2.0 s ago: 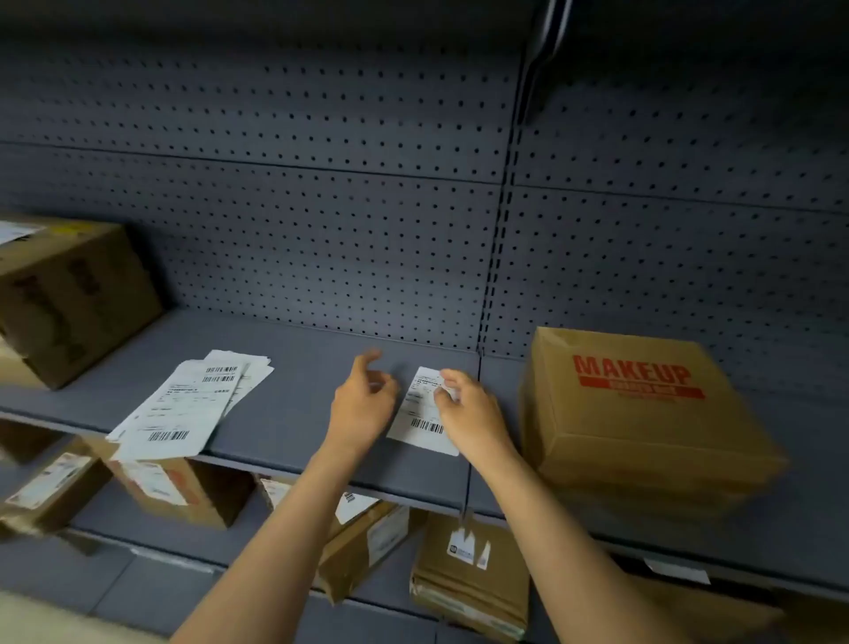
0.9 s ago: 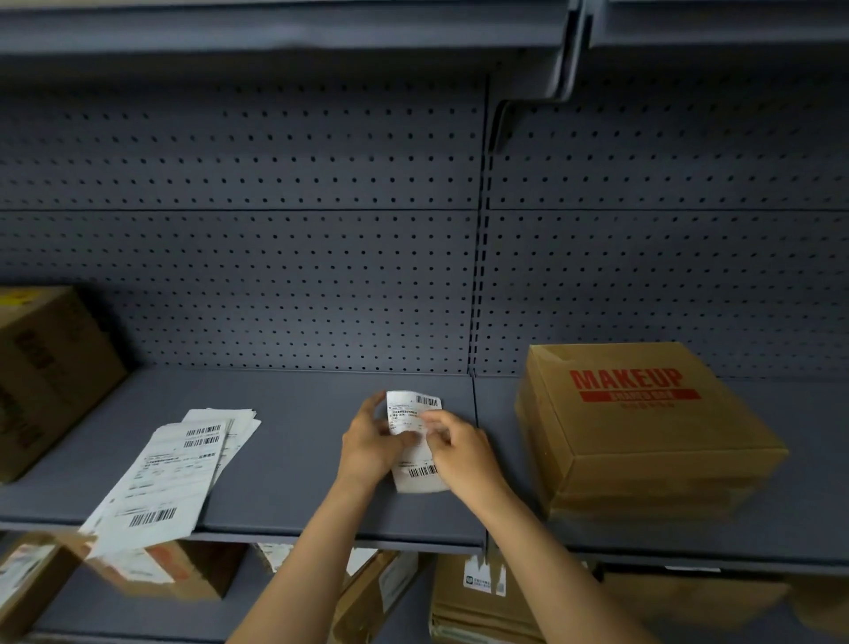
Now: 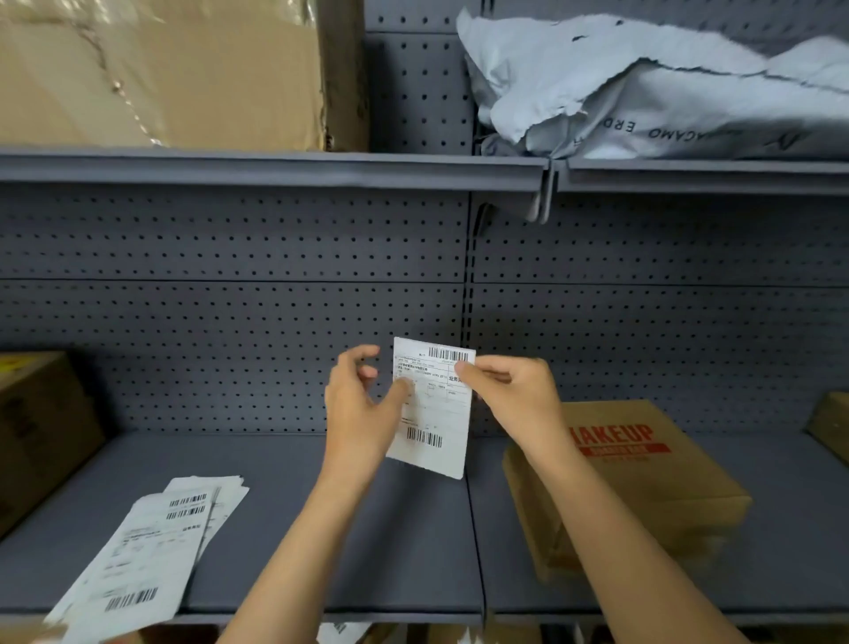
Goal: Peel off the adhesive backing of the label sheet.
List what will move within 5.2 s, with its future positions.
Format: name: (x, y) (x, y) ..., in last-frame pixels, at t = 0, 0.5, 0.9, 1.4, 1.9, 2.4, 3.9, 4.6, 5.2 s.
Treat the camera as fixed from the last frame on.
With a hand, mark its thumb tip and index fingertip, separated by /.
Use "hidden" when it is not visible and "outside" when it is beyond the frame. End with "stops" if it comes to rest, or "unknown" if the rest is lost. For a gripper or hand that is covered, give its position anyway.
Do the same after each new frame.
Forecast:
white printed shipping label: (431, 406) (462, 372) (473, 388) (470, 425) (483, 393) (478, 372) (368, 334) (357, 384) (343, 435)
blank white backing paper: hidden hidden hidden hidden hidden (496, 432) (552, 390) (453, 507) (417, 493)
left hand: (403, 379)/(383, 349) (482, 364)/(484, 349) (471, 371)/(483, 365) (471, 373)/(485, 372) (483, 370)/(493, 375) (444, 360)/(459, 367) (290, 312)/(308, 310) (320, 345)/(334, 349) (321, 397)/(336, 397)
right hand: (460, 366)/(456, 376) (494, 356)/(477, 356) (482, 374)/(470, 368) (481, 378)/(470, 378) (487, 374)/(474, 380) (511, 377)/(500, 388) (641, 355)/(629, 351) (477, 438)/(468, 452) (425, 444)/(435, 428)

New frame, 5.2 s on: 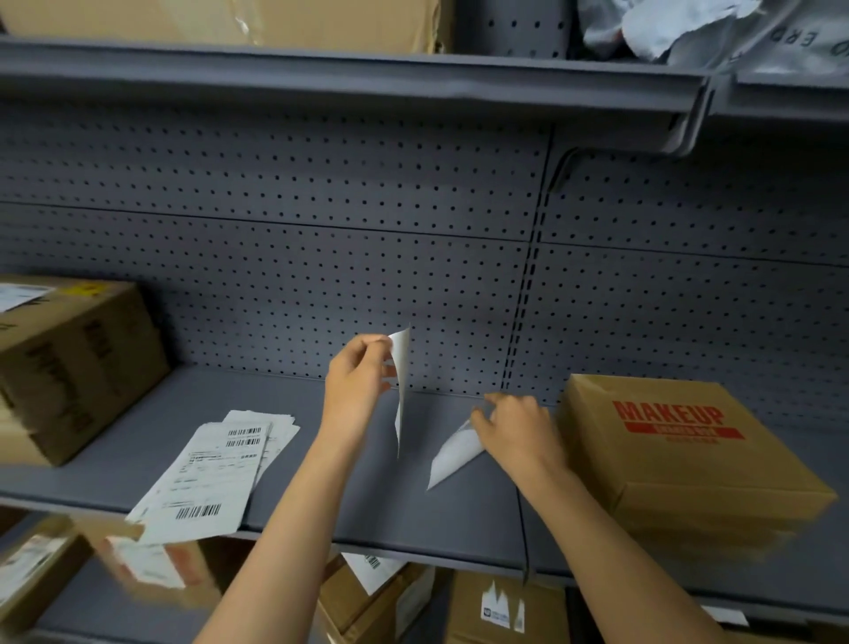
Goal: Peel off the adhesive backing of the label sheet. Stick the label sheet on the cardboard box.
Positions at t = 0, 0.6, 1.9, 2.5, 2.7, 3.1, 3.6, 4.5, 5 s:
white printed shipping label: (401, 385) (409, 329) (652, 368) (707, 396) (690, 408) (680, 416) (679, 420) (676, 426) (668, 427)
blank white backing paper: (458, 451) (424, 440) stops
left hand: (381, 345)/(396, 347) (383, 321)/(398, 323) (610, 355)/(609, 354) (680, 377)/(638, 347) (662, 389)/(626, 358) (651, 401)/(614, 365) (651, 401)/(622, 371) (644, 394)/(645, 370) (650, 405)/(639, 394)
right hand: (477, 403)/(486, 390) (404, 348)/(414, 351) (712, 337)/(699, 354) (750, 365)/(735, 375) (728, 377)/(716, 388) (718, 392)/(714, 411) (713, 397)/(718, 422) (702, 383)/(680, 384) (695, 383)/(662, 398)

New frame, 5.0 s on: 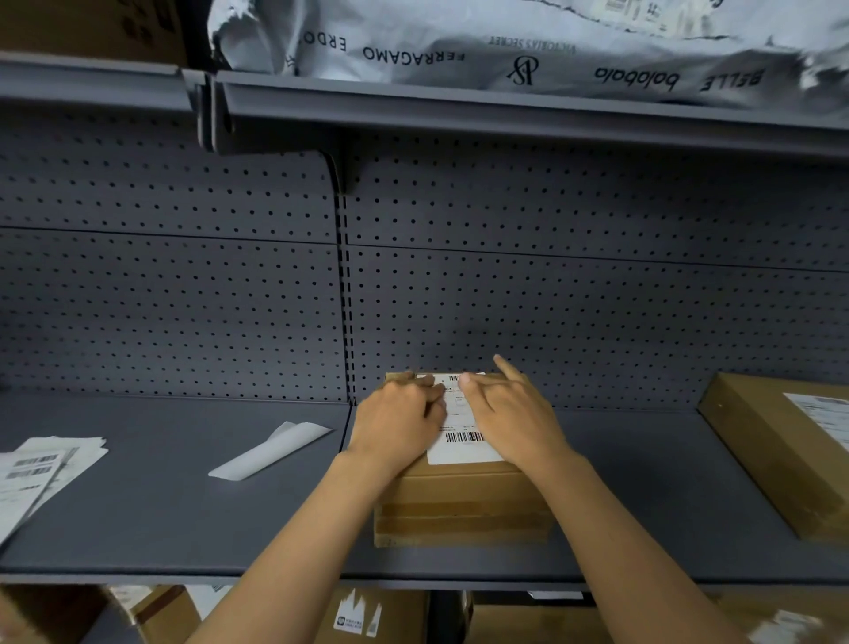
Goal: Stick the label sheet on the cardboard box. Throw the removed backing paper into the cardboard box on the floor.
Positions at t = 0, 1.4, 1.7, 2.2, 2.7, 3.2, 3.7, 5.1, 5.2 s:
white printed shipping label: (459, 418) (455, 415) (463, 418) (462, 418) (464, 421) (465, 422) (460, 422) (420, 427) (420, 427)
blank white backing paper: (269, 451) (269, 451) (269, 451) (269, 451) (269, 451) (269, 451) (269, 451) (182, 389) (155, 404)
left hand: (440, 398)/(442, 388) (442, 415)/(446, 418) (433, 412)/(431, 406) (446, 423)/(452, 395) (430, 428)/(432, 405) (448, 440)/(441, 406) (415, 438)/(410, 408) (112, 404)/(104, 379) (77, 420)/(73, 395)
right hand: (470, 374)/(462, 390) (459, 416)/(449, 412) (500, 415)/(488, 405) (459, 426)/(450, 413) (493, 424)/(488, 412) (478, 436)/(473, 413) (506, 436)/(501, 415) (145, 395)/(141, 429) (113, 408)/(111, 424)

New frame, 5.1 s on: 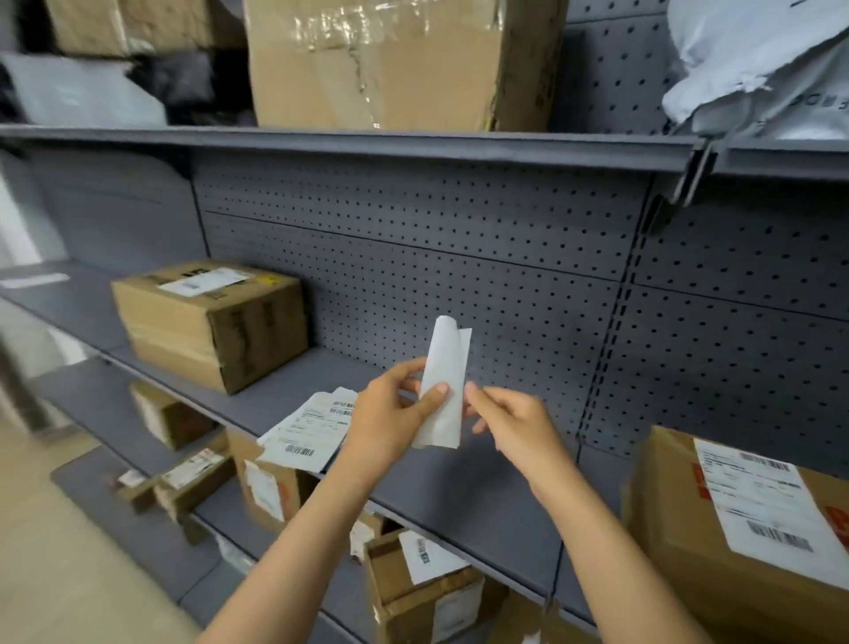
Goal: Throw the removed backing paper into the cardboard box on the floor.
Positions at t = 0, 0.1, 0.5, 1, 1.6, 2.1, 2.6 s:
blank white backing paper: (444, 382) (425, 390) (352, 445) (164, 561) outside outside outside
left hand: (443, 384)/(435, 363) (424, 390)/(417, 370) (355, 441)/(361, 439) (117, 566)/(79, 555) outside outside outside
right hand: (470, 385)/(459, 411) (451, 388)/(445, 400) (367, 431)/(367, 436) (207, 513)/(207, 519) outside outside outside

